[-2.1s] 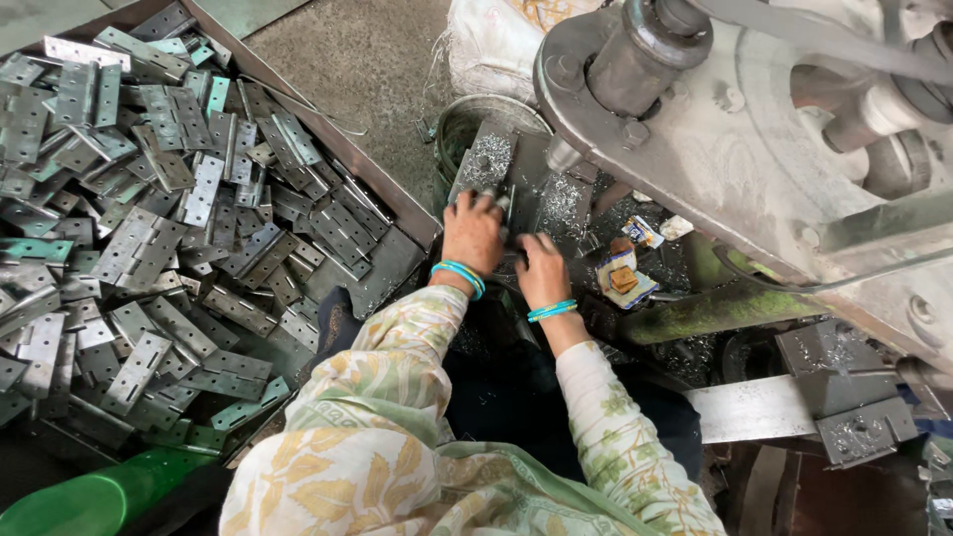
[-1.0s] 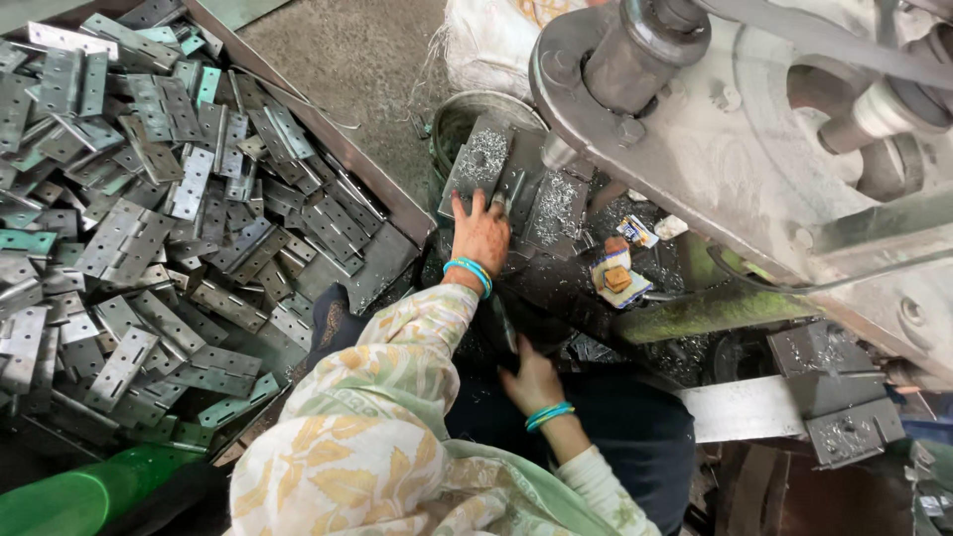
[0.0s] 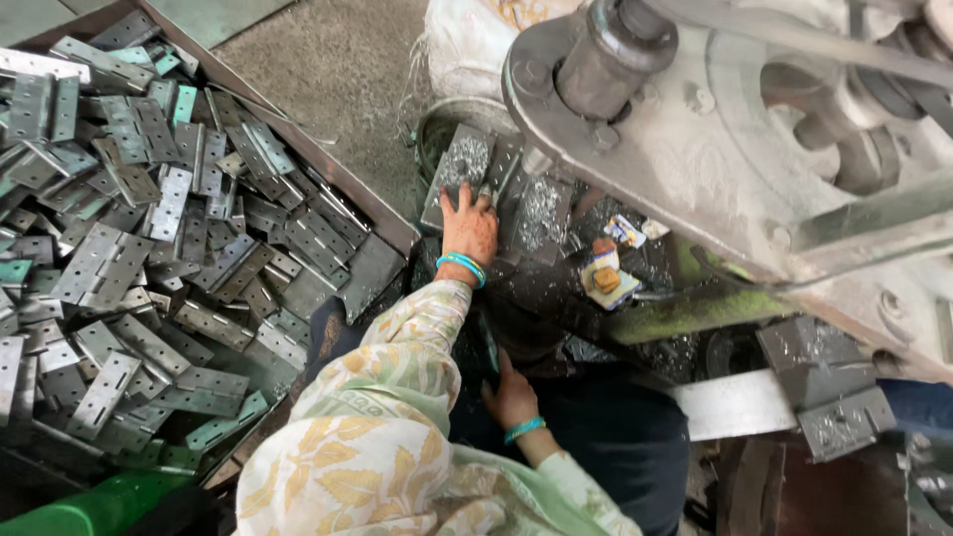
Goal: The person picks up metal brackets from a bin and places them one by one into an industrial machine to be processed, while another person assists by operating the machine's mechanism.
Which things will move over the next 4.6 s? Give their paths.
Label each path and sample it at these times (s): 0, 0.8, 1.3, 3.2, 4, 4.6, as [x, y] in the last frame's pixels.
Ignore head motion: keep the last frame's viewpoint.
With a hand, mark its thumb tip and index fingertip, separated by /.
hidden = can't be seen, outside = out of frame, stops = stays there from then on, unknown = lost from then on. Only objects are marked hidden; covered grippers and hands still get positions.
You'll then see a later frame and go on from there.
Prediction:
dark metal lever handle: [488, 342] [484, 326] [487, 301] [505, 281] [493, 278] [494, 296]
steel hinge with holes: [505, 176] [489, 160] [502, 165] hidden hidden hidden
left hand: [491, 220]/[488, 206] [469, 211]/[467, 187] [264, 315]/[268, 294] unknown
right hand: [484, 385]/[503, 345] [483, 365]/[497, 327] [492, 335]/[500, 307] [507, 326]/[518, 302] [489, 325]/[507, 290] [491, 347]/[509, 304]

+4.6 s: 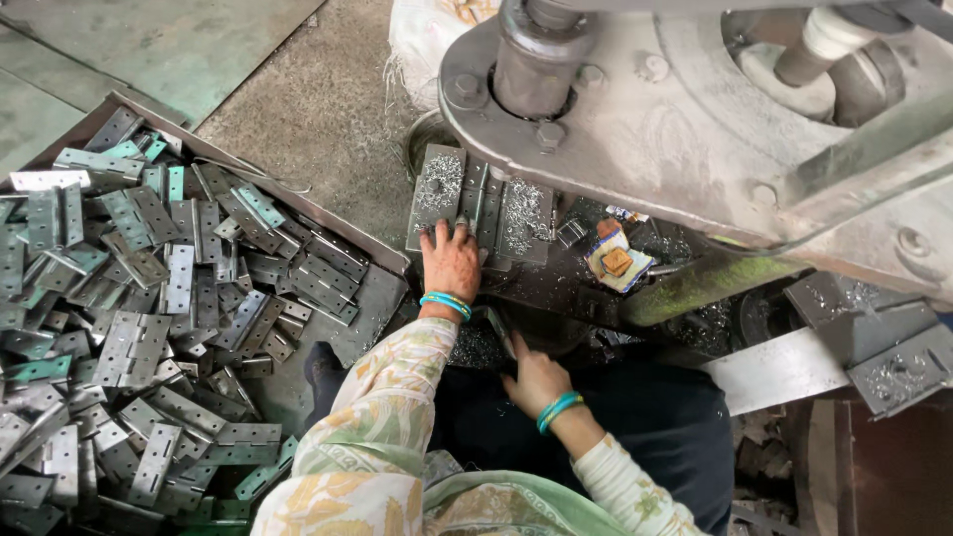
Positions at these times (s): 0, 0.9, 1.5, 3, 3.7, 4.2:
dark metal lever handle: [500, 331] [496, 360] [495, 354] [496, 380] [500, 339] [504, 339]
steel hinge with holes: [479, 205] [479, 209] [481, 212] [480, 198] [472, 249] [482, 255]
left hand: [471, 253]/[467, 239] [470, 252]/[467, 237] [472, 242]/[471, 233] [478, 242]/[472, 225] [471, 291]/[466, 284] [471, 274]/[472, 253]
right hand: [505, 383]/[517, 335] [497, 407]/[510, 363] [502, 396]/[513, 351] [496, 418]/[509, 373] [504, 378]/[515, 341] [506, 370]/[521, 333]

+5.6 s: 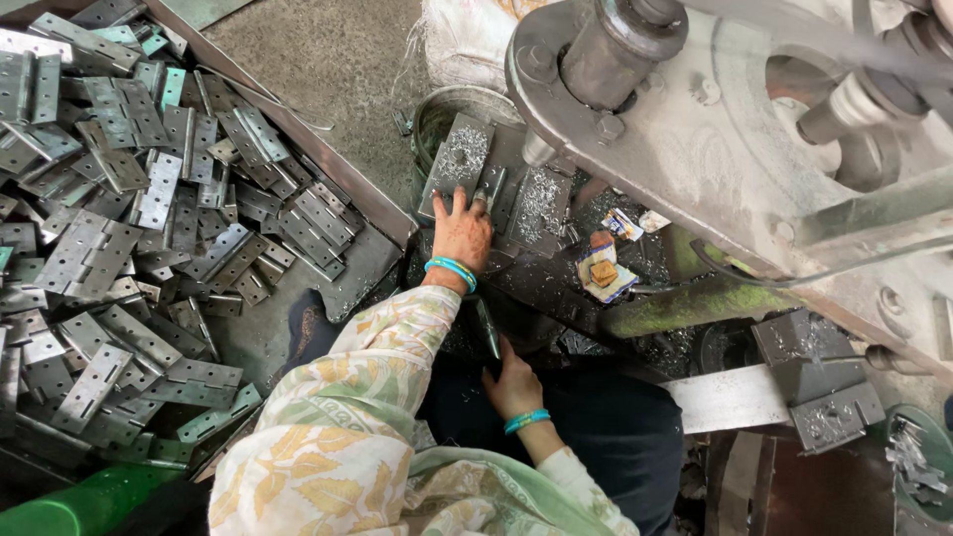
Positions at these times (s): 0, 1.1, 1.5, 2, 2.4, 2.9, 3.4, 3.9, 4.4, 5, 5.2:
dark metal lever handle: [487, 328] [484, 329] [482, 346] [489, 327] [485, 332] [500, 314] [482, 307] [481, 308] [481, 310] [481, 315] [477, 332]
steel hinge with holes: [494, 194] [494, 183] [485, 196] [504, 159] [506, 151] [490, 160] [490, 160] [490, 160] [490, 160] hidden hidden
steel hinge with holes: hidden hidden hidden hidden hidden hidden [296, 216] [293, 225] [471, 196] [484, 185] [485, 181]
left hand: [483, 230]/[482, 215] [487, 221]/[485, 211] [475, 228]/[474, 217] [491, 208]/[489, 194] [505, 204]/[496, 187] [457, 189]/[455, 168] [320, 230]/[285, 220] [315, 234]/[270, 222] [472, 245]/[465, 218] [481, 231]/[480, 222] [482, 231]/[482, 222]
right hand: [484, 372]/[504, 332] [484, 372]/[502, 334] [484, 385]/[500, 344] [485, 370]/[504, 330] [482, 377]/[498, 338] [497, 350]/[513, 317] [486, 351]/[500, 311] [483, 352]/[500, 310] [478, 351]/[498, 309] [480, 356]/[499, 314] [472, 378]/[492, 332]

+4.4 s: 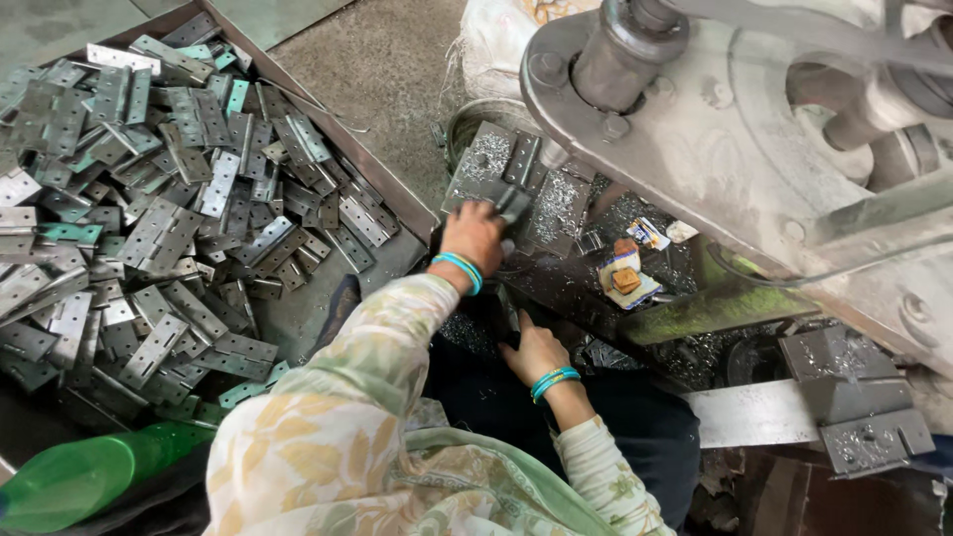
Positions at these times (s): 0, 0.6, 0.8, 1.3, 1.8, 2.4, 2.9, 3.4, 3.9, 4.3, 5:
dark metal lever handle: [506, 310] [505, 315] [500, 332] [500, 326] [502, 326] [504, 319] [503, 322] [508, 319] [500, 339] [505, 320] [506, 319]
steel hinge with holes: [503, 203] [516, 193] [517, 190] [516, 189] [526, 187] [532, 185] [522, 181] [528, 173] [525, 175] [527, 165] [526, 173]
left hand: [502, 247]/[496, 223] [511, 236]/[510, 228] [512, 236]/[512, 228] [512, 229]/[509, 217] [513, 223]/[511, 214] [513, 214]/[513, 204] [508, 212]/[507, 203] [513, 213]/[514, 195] [511, 217]/[508, 201] [518, 211]/[514, 194] [511, 218]/[511, 200]
right hand: [501, 348]/[523, 311] [503, 354]/[523, 316] [493, 376]/[515, 334] [496, 370]/[516, 332] [498, 368]/[519, 330] [500, 359]/[523, 323] [500, 367]/[521, 328] [505, 360]/[526, 322] [492, 378]/[514, 339] [505, 360]/[524, 325] [503, 357]/[522, 322]

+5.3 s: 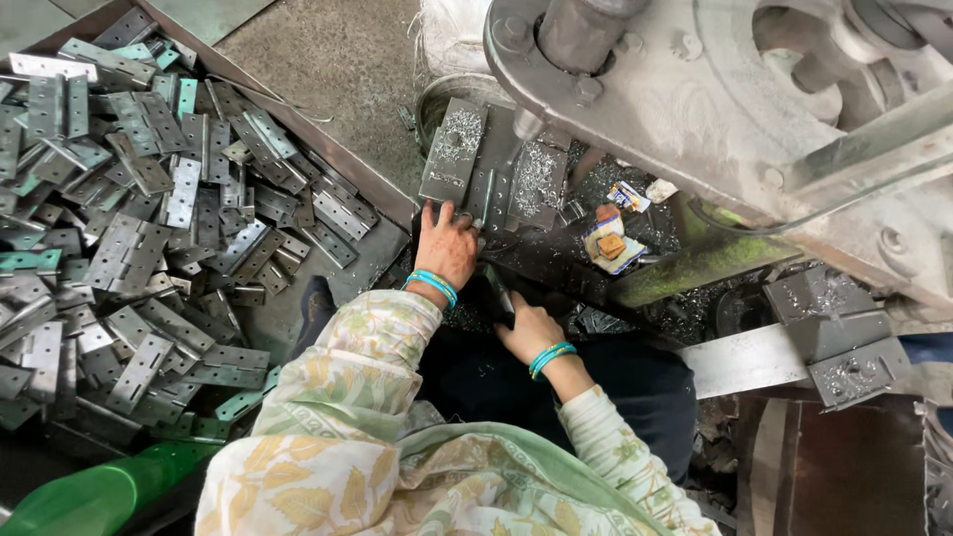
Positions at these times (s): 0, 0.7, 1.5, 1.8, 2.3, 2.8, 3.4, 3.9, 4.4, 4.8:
dark metal lever handle: [497, 293] [512, 307] [495, 294] [491, 322] [496, 318] [496, 315] [497, 318] [504, 315] [492, 290] [494, 294]
steel hinge with holes: [484, 203] [512, 217] [491, 184] [489, 180] [498, 167] [495, 162] [495, 156] [501, 147] stops
left hand: [471, 244]/[468, 234] [487, 213]/[484, 199] [488, 219]/[484, 202] [488, 216]/[482, 203] [487, 203]/[486, 191] [486, 194]/[485, 183] [497, 201]/[491, 186] [487, 182]/[483, 159] [351, 257]/[334, 240] [347, 265]/[326, 241]
right hand: [497, 328]/[511, 297] [524, 253]/[543, 222] [500, 329]/[514, 289] [490, 362]/[508, 322] [495, 358]/[510, 318] [498, 355]/[512, 318] [496, 354]/[512, 316] [502, 358]/[519, 319] [500, 333]/[513, 295] [499, 337]/[513, 298]

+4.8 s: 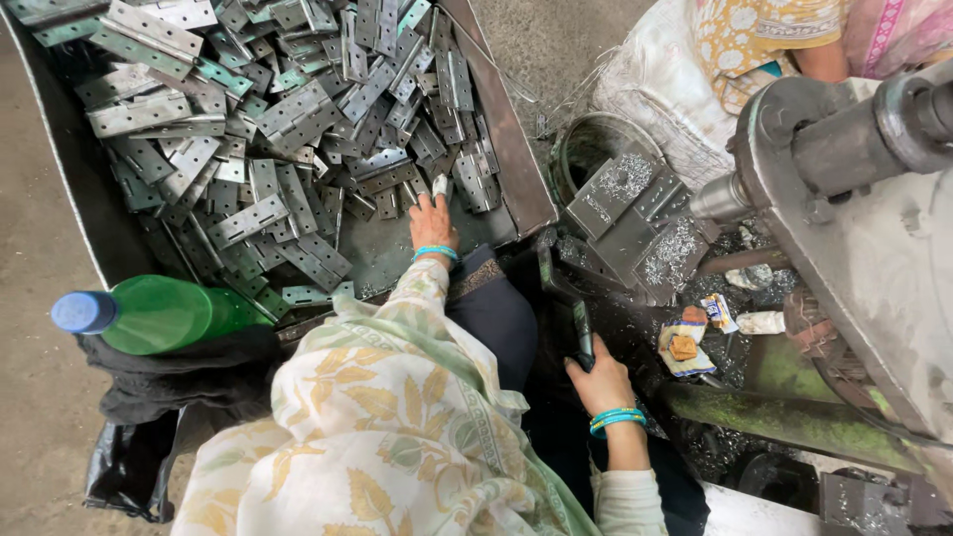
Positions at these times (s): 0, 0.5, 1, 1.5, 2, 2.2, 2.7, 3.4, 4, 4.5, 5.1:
dark metal lever handle: [579, 319] [583, 318] [573, 320] [581, 320] [577, 320] [564, 327] [574, 317] [567, 326] stops
steel hinge with holes: hidden [441, 222] [566, 204] [616, 221] [632, 206] [631, 200] [633, 195] [637, 194] [643, 190] [642, 191] [647, 178]
left hand: [445, 228]/[439, 198] [425, 232]/[408, 204] [541, 199]/[537, 148] [596, 248]/[597, 230] [606, 241]/[604, 230] [609, 240]/[606, 228] [610, 240]/[605, 227] [613, 229]/[612, 218] [616, 220]/[618, 209] [612, 230]/[613, 217] [613, 221]/[613, 209]
right hand: [567, 361]/[592, 330] [570, 358]/[593, 328] [561, 356]/[591, 327] [566, 357]/[596, 324] [562, 359]/[592, 326] [546, 367]/[578, 333] [560, 354]/[588, 324] [550, 364]/[578, 335] stops

